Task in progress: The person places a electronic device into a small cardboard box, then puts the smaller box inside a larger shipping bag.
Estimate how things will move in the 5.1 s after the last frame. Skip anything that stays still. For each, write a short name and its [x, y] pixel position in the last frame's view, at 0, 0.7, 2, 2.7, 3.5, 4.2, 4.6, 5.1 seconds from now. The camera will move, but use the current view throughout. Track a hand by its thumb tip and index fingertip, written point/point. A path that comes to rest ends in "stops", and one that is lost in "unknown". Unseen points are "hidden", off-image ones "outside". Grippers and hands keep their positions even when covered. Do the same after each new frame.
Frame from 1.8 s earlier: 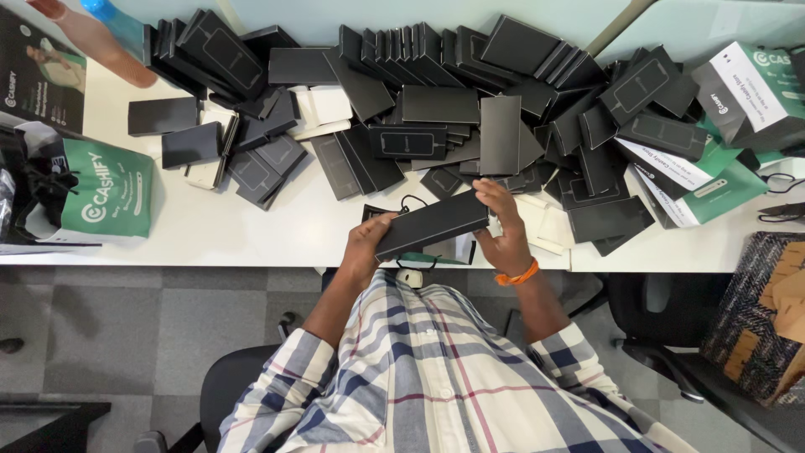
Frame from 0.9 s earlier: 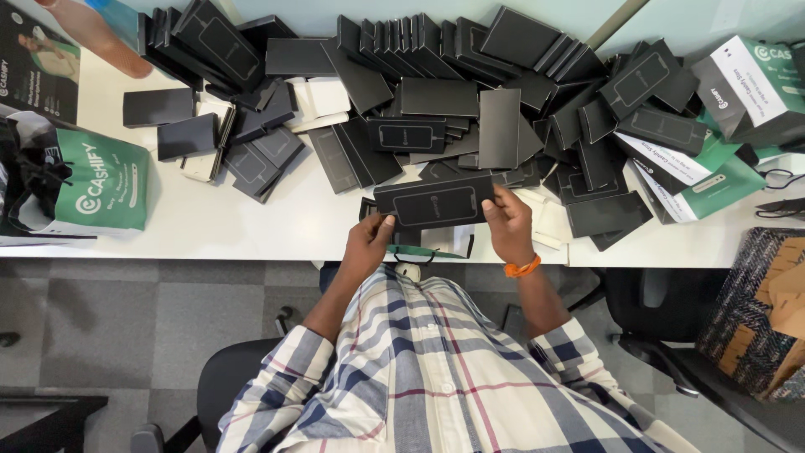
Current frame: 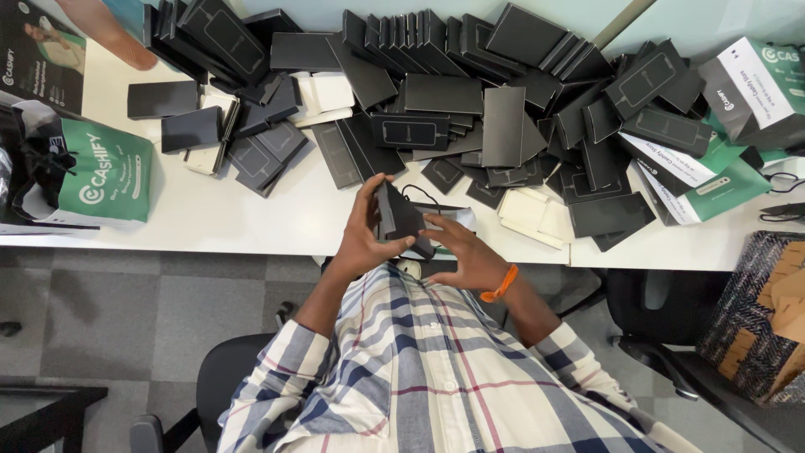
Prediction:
black phone box: [400, 216] [442, 226] [428, 227] [417, 227] [415, 223] stops
green paper bag with cord handles: [434, 226] [434, 226] [412, 225] [415, 222] stops
left hand: [412, 242]/[382, 175] [444, 272]/[428, 191] [410, 280]/[408, 251] stops
right hand: [432, 278]/[424, 229] [445, 262]/[460, 197] [435, 260]/[450, 202] [421, 253]/[417, 217] [422, 244]/[423, 211] [411, 251]/[416, 200] stops

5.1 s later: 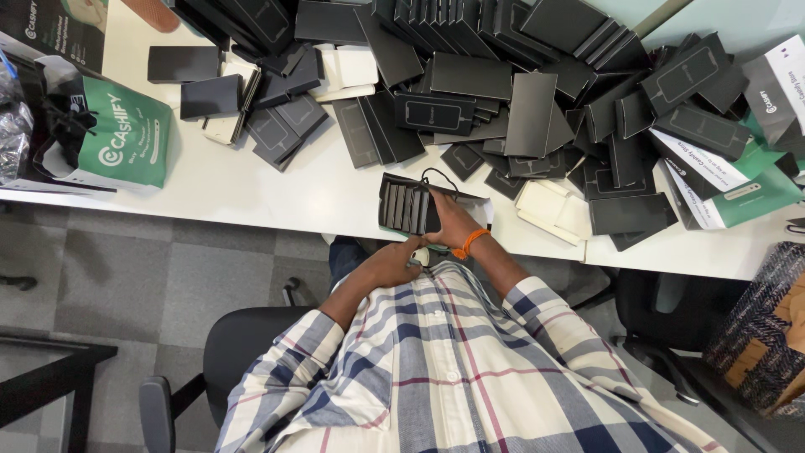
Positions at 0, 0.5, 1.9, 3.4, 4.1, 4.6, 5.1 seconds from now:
black phone box: [531, 115] [531, 115] [532, 118] [477, 137] [457, 198] [460, 196] [473, 190]
green paper bag with cord handles: [431, 209] [433, 211] [442, 217] stops
left hand: [418, 271]/[424, 241] [423, 266]/[428, 229] [434, 272]/[442, 247] [428, 204]/[425, 179] [430, 227]/[430, 207] [430, 230]/[424, 203] [432, 233]/[427, 192]
right hand: [422, 241]/[432, 185] [439, 234]/[442, 203] [529, 150]/[524, 152] [473, 193]/[467, 188] [482, 186]/[487, 154] [486, 185]/[492, 157] [508, 179]/[513, 161]

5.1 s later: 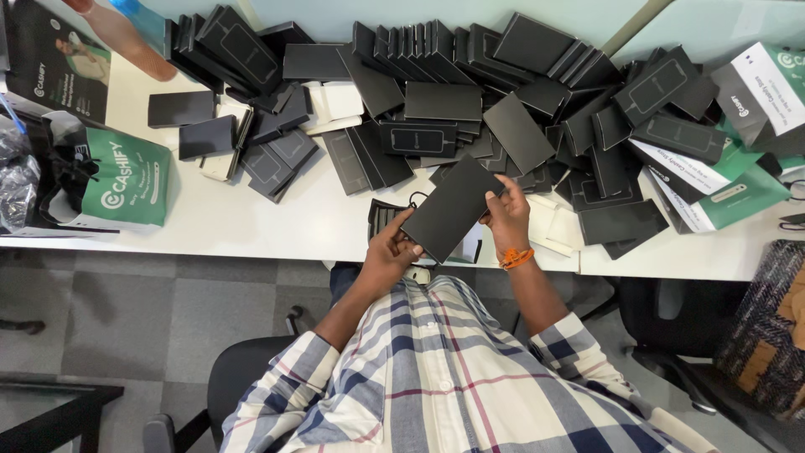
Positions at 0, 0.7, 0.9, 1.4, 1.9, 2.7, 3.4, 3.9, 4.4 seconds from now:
black phone box: [452, 208] [455, 208] [463, 213] [474, 212] [441, 229] [430, 237] stops
left hand: [418, 251]/[411, 212] [416, 251]/[416, 217] [419, 256]/[432, 226] [420, 276]/[422, 259] [419, 276]/[418, 264] stops
right hand: [488, 194]/[492, 176] [481, 199]/[498, 176] [481, 204]/[505, 179] [481, 226]/[518, 170] [445, 254]/[459, 196] [438, 264]/[432, 220] [436, 250]/[434, 226] [427, 261]/[428, 211] [427, 262]/[429, 212]

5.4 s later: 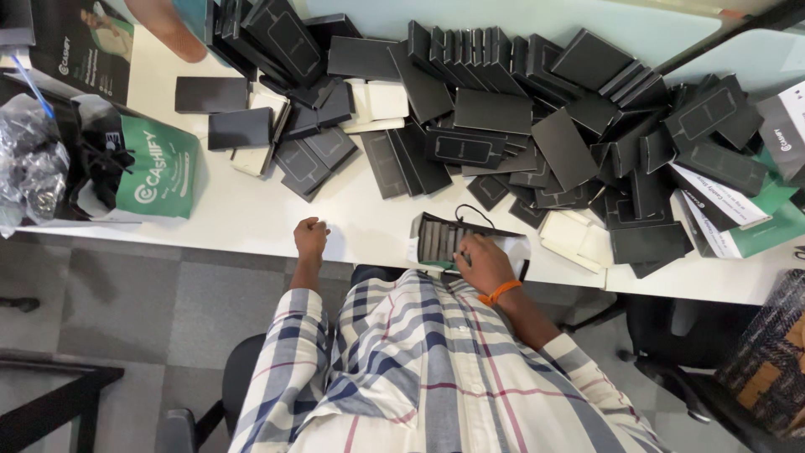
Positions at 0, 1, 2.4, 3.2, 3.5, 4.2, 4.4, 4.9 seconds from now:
black phone box: [302, 166] [325, 171] [460, 217] [510, 262] [503, 266] [509, 272] [507, 270] [494, 260]
green paper bag with cord handles: [469, 245] [463, 243] [495, 266] stops
left hand: [322, 222]/[318, 217] [353, 202]/[354, 204] [410, 213]/[405, 193] [461, 256]/[460, 227] [459, 258]/[451, 246] [452, 244]/[452, 234] [451, 245]/[450, 236] [476, 257]/[460, 233]
right hand: [457, 257]/[463, 250] [444, 249]/[454, 250] [492, 237]/[503, 220] [522, 238]/[512, 229] [533, 235]/[503, 245] [521, 248]/[503, 269] [521, 246]/[504, 268] [511, 251]/[480, 261]

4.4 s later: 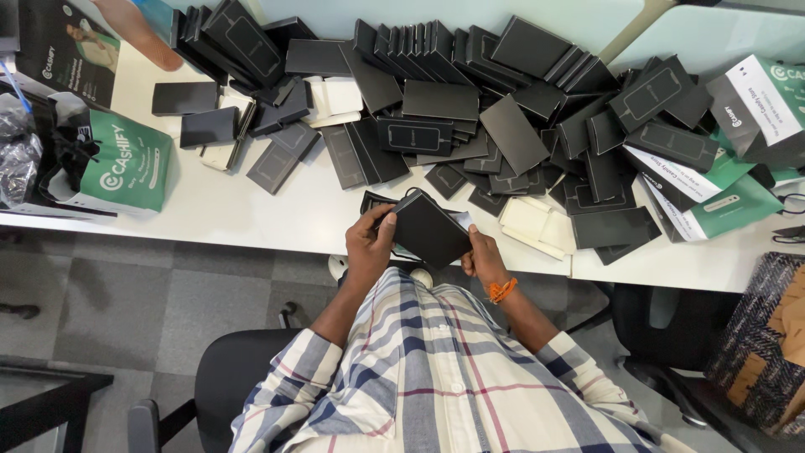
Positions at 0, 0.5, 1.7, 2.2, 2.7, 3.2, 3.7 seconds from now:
black phone box: [430, 229] [414, 216] [420, 229] [451, 238] [455, 247] [460, 242] [476, 217]
left hand: [393, 216]/[395, 210] [419, 229]/[405, 206] [431, 271]/[434, 216] [444, 287]/[442, 209] [442, 291]/[450, 217] [450, 287]/[448, 217] [427, 269]/[426, 241]
right hand: [474, 225]/[461, 248] [461, 227]/[434, 240] [454, 237]/[432, 258] [479, 258]/[492, 190] [468, 280]/[476, 210] [464, 275]/[474, 217] [483, 250]/[503, 195]

